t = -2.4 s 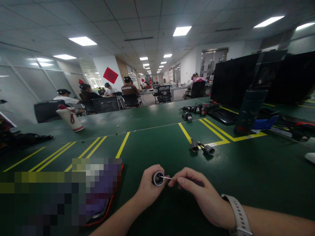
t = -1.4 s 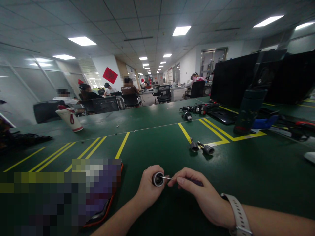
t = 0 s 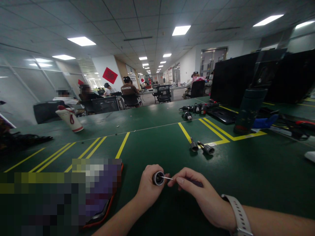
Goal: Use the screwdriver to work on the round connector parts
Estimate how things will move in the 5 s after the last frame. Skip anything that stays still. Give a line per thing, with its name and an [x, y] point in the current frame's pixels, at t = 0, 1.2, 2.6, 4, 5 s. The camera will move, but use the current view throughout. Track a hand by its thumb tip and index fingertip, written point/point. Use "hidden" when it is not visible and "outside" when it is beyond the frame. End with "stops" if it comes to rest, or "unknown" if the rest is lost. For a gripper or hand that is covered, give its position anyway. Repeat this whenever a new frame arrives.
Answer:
small purple-handled screwdriver: [180, 180] [180, 182] [181, 181] [173, 191] [185, 182]
right hand: [176, 178]/[172, 185] [178, 179]/[176, 186] [179, 179]/[177, 187] [181, 208]/[172, 212] [180, 180]/[177, 189]

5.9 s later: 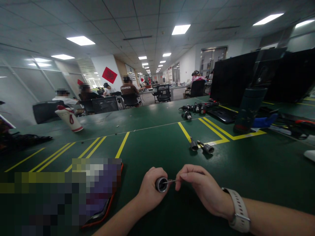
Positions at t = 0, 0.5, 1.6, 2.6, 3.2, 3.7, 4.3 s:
small purple-handled screwdriver: [180, 180] [182, 181] [185, 185] [183, 187] [186, 191] [182, 183] [184, 182]
right hand: [181, 176]/[180, 184] [181, 179]/[179, 187] [182, 183]/[180, 194] [179, 188]/[173, 193] [182, 190]/[180, 202] [183, 173]/[182, 188] [184, 175]/[182, 188]

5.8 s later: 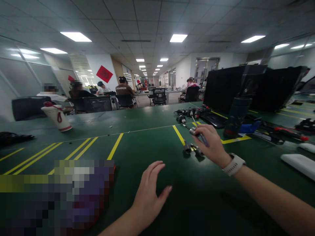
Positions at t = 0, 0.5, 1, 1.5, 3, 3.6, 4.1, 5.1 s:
small purple-handled screwdriver: [202, 138] [209, 139] [197, 147] [197, 139] [175, 186] [176, 183] [173, 176] [177, 176]
round metal connector: [195, 132] [206, 137] stops
round metal connector: [199, 151] [199, 151] [196, 147] [200, 138] [152, 177] stops
left hand: [164, 185]/[164, 166] [166, 188]/[169, 169] [166, 188]/[169, 170] [166, 187]/[170, 171] [161, 176]/[157, 182] [160, 176]/[156, 181] [160, 176]/[157, 182] [158, 177]/[157, 182]
right hand: [196, 138]/[194, 135] [209, 140]/[206, 139] [194, 150]/[195, 147] [193, 142]/[195, 138] [169, 191]/[165, 189] [169, 187]/[167, 186] [170, 176]/[168, 179] [171, 176]/[168, 180]

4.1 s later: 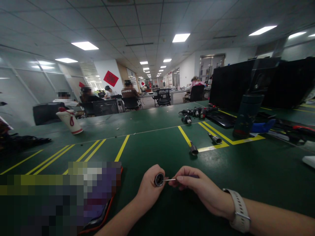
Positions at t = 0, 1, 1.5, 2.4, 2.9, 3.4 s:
small purple-handled screwdriver: [179, 179] [183, 179] [182, 184] [179, 181] [179, 181] [184, 185]
right hand: [176, 178]/[174, 182] [177, 178]/[174, 182] [176, 185]/[173, 189] [177, 180]/[175, 186] [179, 178]/[176, 185] [177, 184]/[171, 187]

